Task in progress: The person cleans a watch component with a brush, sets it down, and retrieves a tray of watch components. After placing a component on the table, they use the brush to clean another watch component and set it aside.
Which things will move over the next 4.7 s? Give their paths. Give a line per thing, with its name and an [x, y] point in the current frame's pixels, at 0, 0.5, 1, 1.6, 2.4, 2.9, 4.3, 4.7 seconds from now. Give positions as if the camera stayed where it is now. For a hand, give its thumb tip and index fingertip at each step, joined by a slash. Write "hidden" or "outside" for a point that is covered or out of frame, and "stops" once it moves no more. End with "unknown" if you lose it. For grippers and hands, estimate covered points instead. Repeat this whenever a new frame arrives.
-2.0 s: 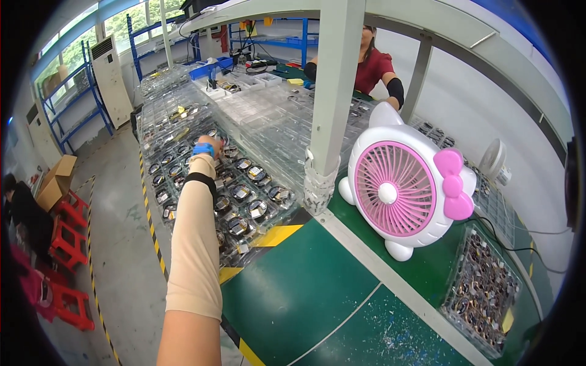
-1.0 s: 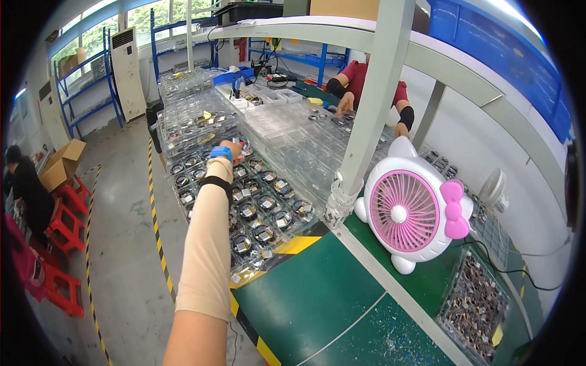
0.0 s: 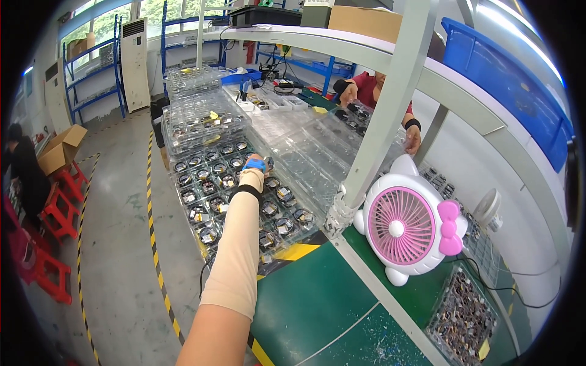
dark round watch component: [267, 165] [222, 125] [318, 349] [332, 347] [338, 339] stops
white round watch component: [229, 142] [214, 137] [298, 363] [306, 340] [316, 307] stops
left hand: [261, 170]/[257, 170] [219, 126]/[219, 133] outside outside/[321, 353] [267, 197]/[270, 190] [292, 194]/[282, 189] [254, 251]/[261, 224] outside/[349, 362]

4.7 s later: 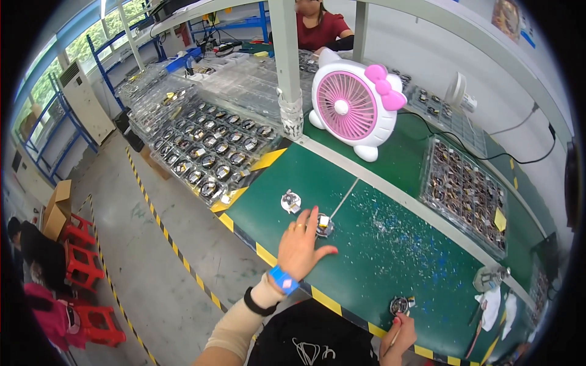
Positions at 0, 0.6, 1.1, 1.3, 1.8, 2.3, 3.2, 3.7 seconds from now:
thin wooden-handled brush: [393, 340] [418, 339] [457, 332] [453, 331] [467, 328] [485, 344] [493, 345] [494, 350]
dark round watch component: hidden [343, 228] [421, 295] [432, 305] [452, 307] [483, 322] [495, 325] [498, 328]
left hand: [328, 240]/[318, 213] [366, 243]/[364, 224] [433, 302]/[440, 288] [435, 310]/[446, 294] [429, 298]/[435, 281] [368, 243]/[356, 218] stops
right hand: [396, 317]/[397, 316] [414, 326]/[417, 324] [450, 321]/[462, 315] [447, 322]/[458, 314] [463, 319]/[467, 314] [486, 329]/[490, 327] [494, 331]/[499, 331] [498, 334]/[501, 338]

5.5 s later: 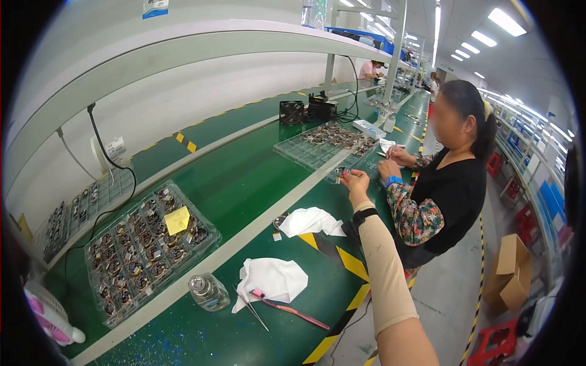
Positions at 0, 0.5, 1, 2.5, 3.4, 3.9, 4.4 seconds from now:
dark round watch component: [342, 172] [332, 173] [318, 189] hidden hidden hidden hidden
right hand: [343, 172]/[350, 170] [337, 170]/[341, 167] [343, 177]/[339, 176] outside outside outside outside

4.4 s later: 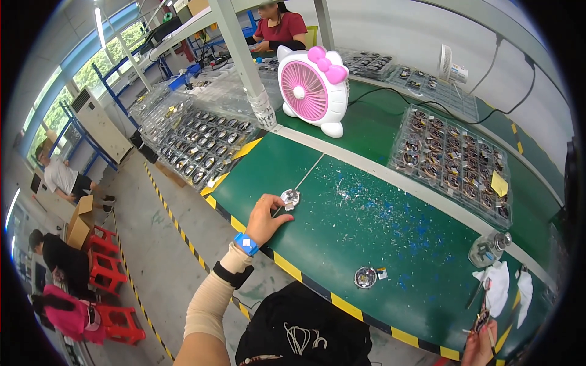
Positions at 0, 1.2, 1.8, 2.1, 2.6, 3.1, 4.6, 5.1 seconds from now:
thin wooden-handled brush: [491, 340] [488, 336] [527, 316] hidden hidden hidden [492, 310] [473, 312]
dark round watch component: [482, 319] [477, 317] [523, 293] [551, 266] hidden [553, 261] [555, 266] [555, 266]
white round watch component: [289, 199] [314, 206] [329, 226] [346, 221] [359, 217] hidden [454, 293] [445, 296]
left hand: [290, 216]/[280, 203] [318, 219]/[313, 199] [335, 241]/[331, 218] [350, 233]/[351, 210] [368, 228]/[365, 208] [372, 222]/[367, 202] [451, 306]/[465, 282] [436, 306]/[447, 294]
right hand: [482, 327]/[486, 325] [479, 323]/[484, 321] [524, 303]/[526, 300] [551, 275]/[552, 274] unknown

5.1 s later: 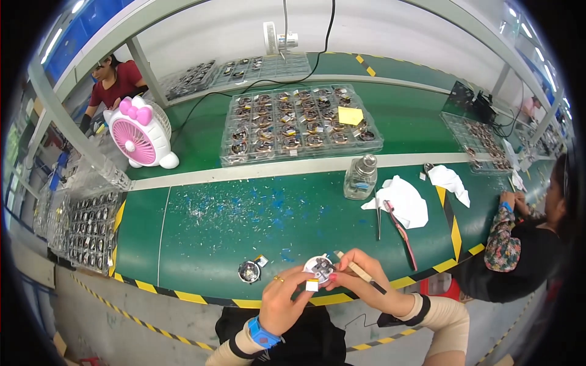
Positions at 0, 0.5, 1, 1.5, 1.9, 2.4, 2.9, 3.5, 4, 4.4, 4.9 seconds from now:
thin wooden-handled brush: [361, 272] [355, 278] [353, 279] [369, 268] [444, 237] [479, 171] hidden hidden [473, 120] [317, 310] [259, 283]
white round watch component: [319, 269] [313, 276] [314, 277] [330, 268] [410, 223] [465, 159] [463, 118] [443, 115] hidden hidden hidden
left hand: [310, 286]/[308, 272] [304, 292]/[303, 282] [306, 286]/[302, 262] [314, 279]/[315, 257] [314, 274]/[316, 260] [340, 287]/[349, 256] [341, 266]/[347, 245] [343, 266]/[343, 247] [316, 284]/[324, 264] [262, 312]/[239, 281] [237, 284]/[222, 264]
right hand: [336, 277]/[339, 270] [329, 283]/[335, 275] [330, 282]/[334, 275] [346, 272]/[349, 266] [422, 228]/[425, 224] [469, 161]/[472, 160] [465, 120]/[468, 119] [451, 114]/[450, 116] [463, 110]/[461, 108] [315, 294]/[300, 292] [244, 281]/[243, 274]

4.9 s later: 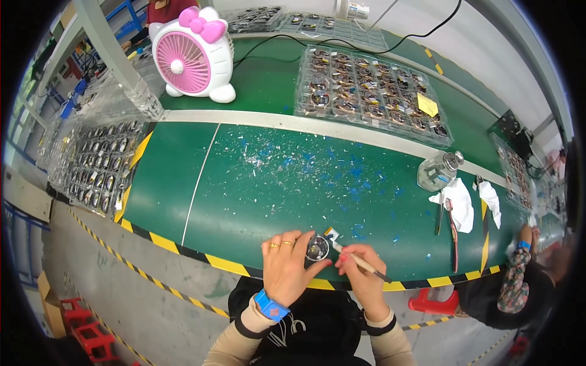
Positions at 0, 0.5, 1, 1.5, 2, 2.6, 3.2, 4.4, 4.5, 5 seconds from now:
thin wooden-handled brush: [361, 262] [352, 258] [350, 252] [352, 249] [355, 258] [352, 258] [351, 260] [353, 271] stops
right hand: [341, 258]/[340, 249] [335, 252]/[334, 245] [333, 253]/[335, 246] [329, 249]/[334, 242] [328, 251]/[337, 251] [323, 256]/[331, 252] [325, 255]/[330, 252] [324, 269]/[331, 266] stops

